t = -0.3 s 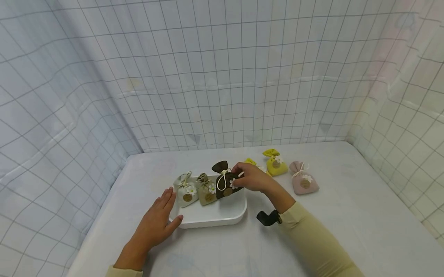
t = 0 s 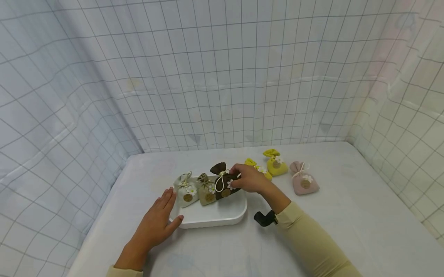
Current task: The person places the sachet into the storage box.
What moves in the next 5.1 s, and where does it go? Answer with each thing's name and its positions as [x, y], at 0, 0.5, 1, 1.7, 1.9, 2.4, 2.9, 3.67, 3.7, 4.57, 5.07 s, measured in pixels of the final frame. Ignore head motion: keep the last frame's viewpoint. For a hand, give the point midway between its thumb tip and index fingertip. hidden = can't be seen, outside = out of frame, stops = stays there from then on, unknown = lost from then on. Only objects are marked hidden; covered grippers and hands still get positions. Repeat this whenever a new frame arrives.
dark brown sachet: [225, 184] [223, 186] [223, 187] [227, 195] stops
right hand: [223, 180] [221, 183] [220, 184] [222, 183] [227, 179] [253, 170] [288, 167] [301, 177] stops

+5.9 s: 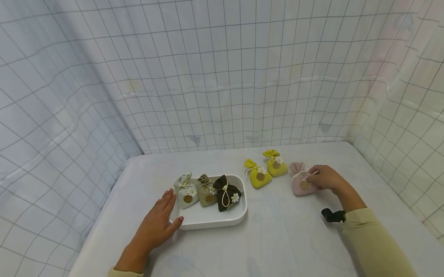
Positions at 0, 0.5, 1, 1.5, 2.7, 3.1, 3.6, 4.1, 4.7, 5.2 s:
pink sachet: [303, 182] [302, 182] [301, 182] [294, 178] [261, 173] [254, 175] [238, 179] [223, 186] [203, 199] [193, 205]
right hand: [299, 178] [298, 179] [296, 178] [290, 172] [259, 168] [250, 170] [236, 174] [221, 180] [201, 192] [191, 199]

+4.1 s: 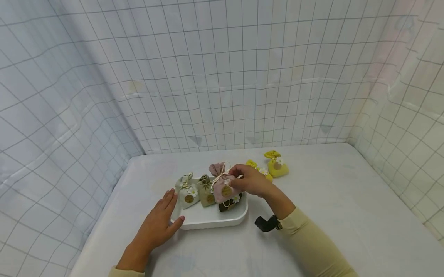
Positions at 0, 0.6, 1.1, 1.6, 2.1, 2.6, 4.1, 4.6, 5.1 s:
pink sachet: [224, 186] [204, 199] [194, 205] [190, 209] stops
right hand: [222, 180] [202, 192] [192, 199] [188, 204] [190, 203] [202, 191] [272, 161] stops

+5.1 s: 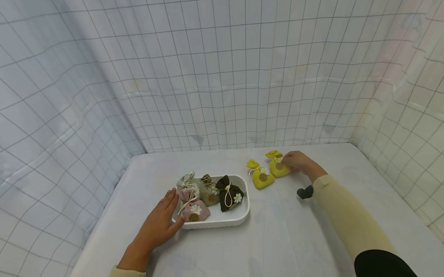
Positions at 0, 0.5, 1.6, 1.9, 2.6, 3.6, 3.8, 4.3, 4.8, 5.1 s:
yellow sachet: [279, 166] [281, 166] [283, 166] [283, 166] [273, 170] [255, 177] [250, 178] [236, 188] [223, 200] [220, 203]
right hand: [275, 162] [277, 161] [279, 161] [279, 161] [269, 165] [251, 170] [246, 172] [232, 180] [219, 192] [216, 195]

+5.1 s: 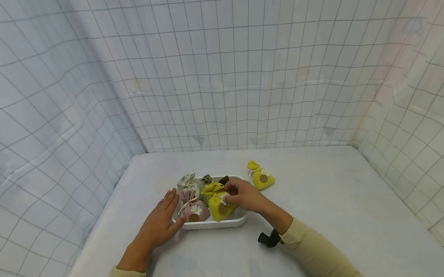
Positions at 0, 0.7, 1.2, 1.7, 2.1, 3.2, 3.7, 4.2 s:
right hand: [217, 196] [211, 200] [209, 205] [219, 194] [240, 175] [258, 170] [257, 172] [257, 173]

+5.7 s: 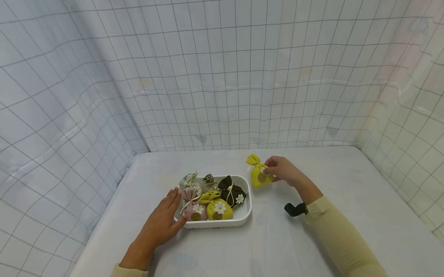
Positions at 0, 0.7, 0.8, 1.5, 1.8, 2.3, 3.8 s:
yellow sachet: [260, 174] [250, 178] [248, 181] [239, 192] [237, 196] [234, 202] [235, 207]
right hand: [256, 169] [246, 173] [244, 175] [235, 186] [232, 189] [229, 196] [233, 199]

